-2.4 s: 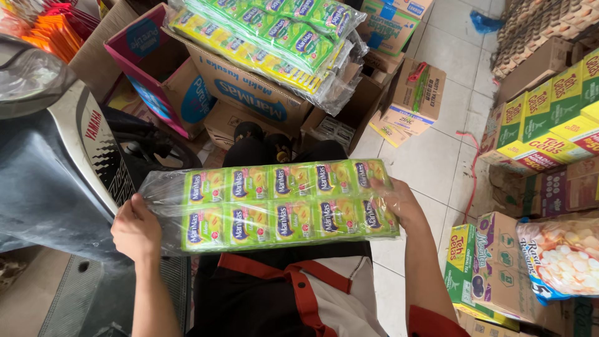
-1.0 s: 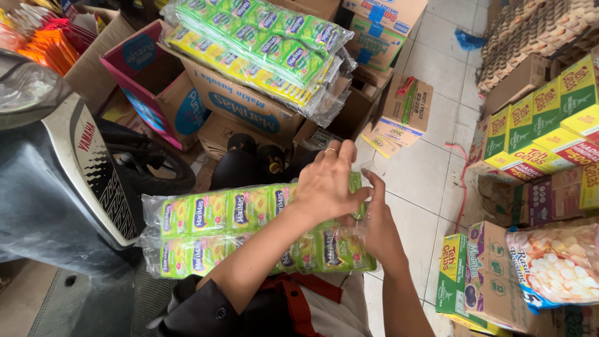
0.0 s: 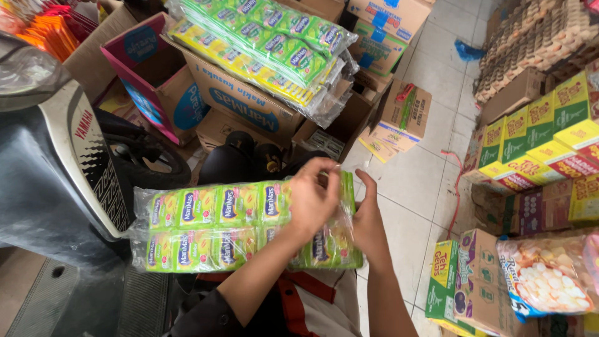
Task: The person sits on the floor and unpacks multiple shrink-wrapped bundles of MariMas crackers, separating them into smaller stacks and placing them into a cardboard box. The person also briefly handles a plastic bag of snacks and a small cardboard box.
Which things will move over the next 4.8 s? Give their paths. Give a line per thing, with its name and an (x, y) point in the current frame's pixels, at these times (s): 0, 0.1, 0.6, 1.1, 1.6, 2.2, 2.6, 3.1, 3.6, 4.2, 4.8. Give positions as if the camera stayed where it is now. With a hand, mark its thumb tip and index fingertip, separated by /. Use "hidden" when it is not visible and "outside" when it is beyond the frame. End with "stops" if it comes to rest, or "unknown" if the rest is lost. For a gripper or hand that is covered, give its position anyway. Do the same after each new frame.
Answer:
green melon MariMas sachet bundle in clear plastic: (248, 226) (249, 227) (246, 228) (242, 229) (240, 231) (261, 224) (280, 222) (303, 226) (312, 224) (314, 224) (313, 219)
left hand: (334, 170)/(335, 167) (334, 180)/(335, 167) (356, 273)/(356, 237) (341, 279)/(343, 275) (339, 279)/(335, 274) (139, 216)/(132, 224) (104, 218)/(103, 226) (38, 240)/(35, 248) (87, 203)/(58, 215) (335, 202)/(337, 178) (329, 200)/(341, 178)
right hand: (327, 217)/(357, 173) (328, 218)/(357, 171) (334, 214)/(348, 172) (327, 214)/(342, 173) (325, 209)/(337, 172) (337, 206)/(355, 171) (366, 204)/(381, 170) (390, 206)/(403, 175) (396, 202)/(407, 173) (392, 202)/(407, 164) (388, 181)/(394, 139)

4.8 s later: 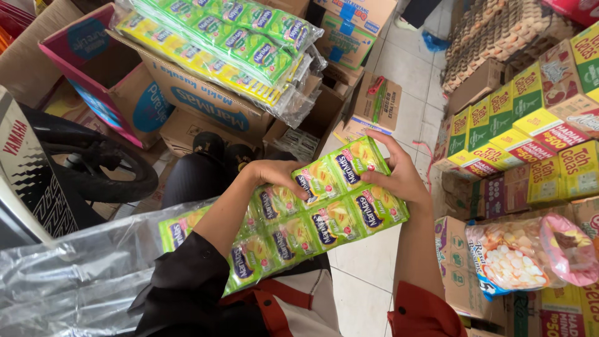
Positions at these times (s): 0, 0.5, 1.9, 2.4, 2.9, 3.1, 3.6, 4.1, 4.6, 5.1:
green melon MariMas sachet bundle in clear plastic: (288, 219) (278, 213) (280, 200) (280, 202) (280, 203) (280, 199) (283, 204) (280, 198) (263, 175) (282, 190)
left hand: (304, 199)/(316, 175) (279, 183)/(278, 163) (286, 183)/(292, 151) (286, 175)/(287, 148) (291, 169)/(287, 152) (289, 167)/(275, 157) (281, 179)/(264, 144) (245, 222)/(259, 174) (234, 203)/(238, 162) (263, 217)/(264, 150)
right hand: (361, 177)/(366, 134) (401, 160)/(356, 146) (318, 194)/(317, 170) (319, 191)/(315, 169) (309, 190)/(321, 176) (304, 187)/(316, 177) (315, 187)/(329, 171) (312, 180)/(321, 161) (304, 213)/(292, 181) (288, 219)/(292, 194)

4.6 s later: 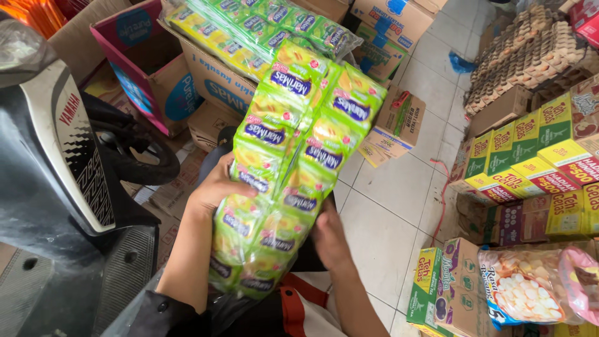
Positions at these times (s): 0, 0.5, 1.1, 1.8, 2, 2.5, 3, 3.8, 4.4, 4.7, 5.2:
green melon MariMas sachet bundle in clear plastic: (285, 173) (302, 190) (313, 195) (319, 188) (323, 190) (299, 204) (283, 206) (287, 213) (280, 215) (287, 205) (251, 224)
left hand: (254, 197)/(262, 158) (284, 213)/(290, 149) (283, 222)/(304, 193) (300, 200)/(296, 156) (303, 199)/(288, 155) (270, 231)/(281, 186) (257, 230)/(265, 194) (259, 235)/(271, 213) (254, 238)/(256, 201) (257, 237)/(238, 195) (213, 245)/(222, 219)
right hand: (323, 215)/(312, 183) (304, 219)/(310, 195) (326, 239)/(310, 210) (314, 213)/(326, 200) (319, 211)/(339, 198) (312, 204)/(323, 192) (313, 215)/(317, 200) (295, 249)/(277, 236) (276, 255)/(271, 240) (273, 243)/(280, 228) (328, 248)/(318, 244)

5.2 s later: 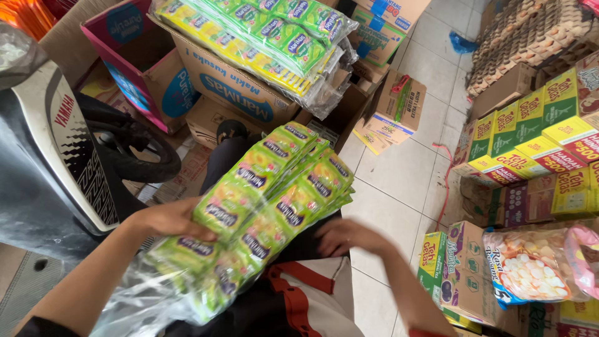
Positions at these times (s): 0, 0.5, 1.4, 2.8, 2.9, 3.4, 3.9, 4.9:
green melon MariMas sachet bundle in clear plastic: (255, 217) (235, 222) (224, 232) (256, 229) (248, 230) (239, 240) (235, 244) (243, 257)
left hand: (217, 239)/(225, 213) (172, 244)/(186, 226) (170, 243)/(186, 226) (200, 218)/(226, 205) (186, 217)/(213, 203) (197, 235)/(209, 188) (239, 226)/(221, 187) (238, 191)/(235, 191)
right hand: (332, 237)/(322, 234) (353, 150)/(337, 155) (280, 161)/(272, 184) (350, 201)/(343, 201) (345, 203)/(338, 204) (313, 236)/(311, 201) (352, 202)/(308, 213) (305, 214)/(273, 214)

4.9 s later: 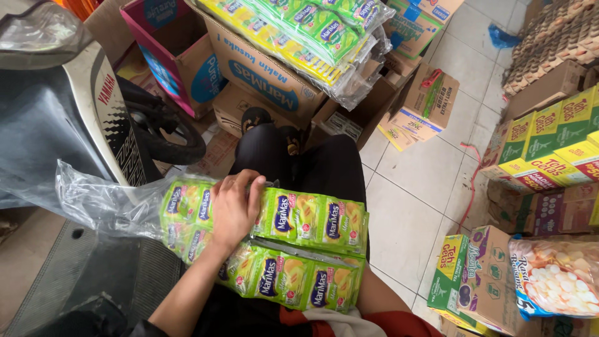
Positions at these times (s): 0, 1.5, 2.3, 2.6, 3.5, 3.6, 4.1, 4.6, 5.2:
green melon MariMas sachet bundle in clear plastic: (262, 242) (223, 187) (209, 178) (216, 175) (233, 179) (233, 176) (268, 130) (297, 49) (305, 3)
left hand: (262, 178)/(258, 177) (181, 180)/(180, 180) (160, 154)/(157, 157) (195, 143)/(196, 145) (207, 200)/(189, 203) (191, 219)/(175, 236) (220, 150)/(241, 152) (239, 71)/(193, 76) (287, 19)/outside
right hand: (325, 205)/(293, 202) (259, 173)/(252, 172) (250, 159)/(248, 167) (245, 177)/(237, 159) (251, 183)/(257, 181) (256, 184)/(262, 185) (287, 155)/(297, 157) (372, 120)/(390, 126) (358, 88)/(368, 91)

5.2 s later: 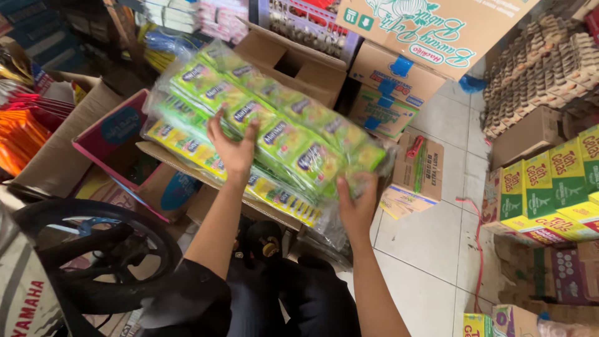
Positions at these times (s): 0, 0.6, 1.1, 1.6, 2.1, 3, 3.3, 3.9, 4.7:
white MariMas sachet bundle in clear plastic: (332, 220) (332, 220) (332, 220) (335, 233) (333, 243) (330, 245) (330, 264) (321, 334) (281, 311)
left hand: (256, 119)/(218, 101) (333, 174)/(328, 151) (332, 257)/(343, 245) (321, 273)/(319, 266) (320, 285)/(315, 271) (328, 262)/(308, 272) (334, 281)/(316, 288) outside outside
right hand: (341, 179)/(352, 180) (337, 178)/(346, 172) (363, 215)/(374, 208) (327, 241)/(334, 232) (310, 266)/(325, 243) (334, 262)/(332, 270) (336, 291)/(339, 304) (388, 266)/(362, 271) (407, 293)/(398, 270)

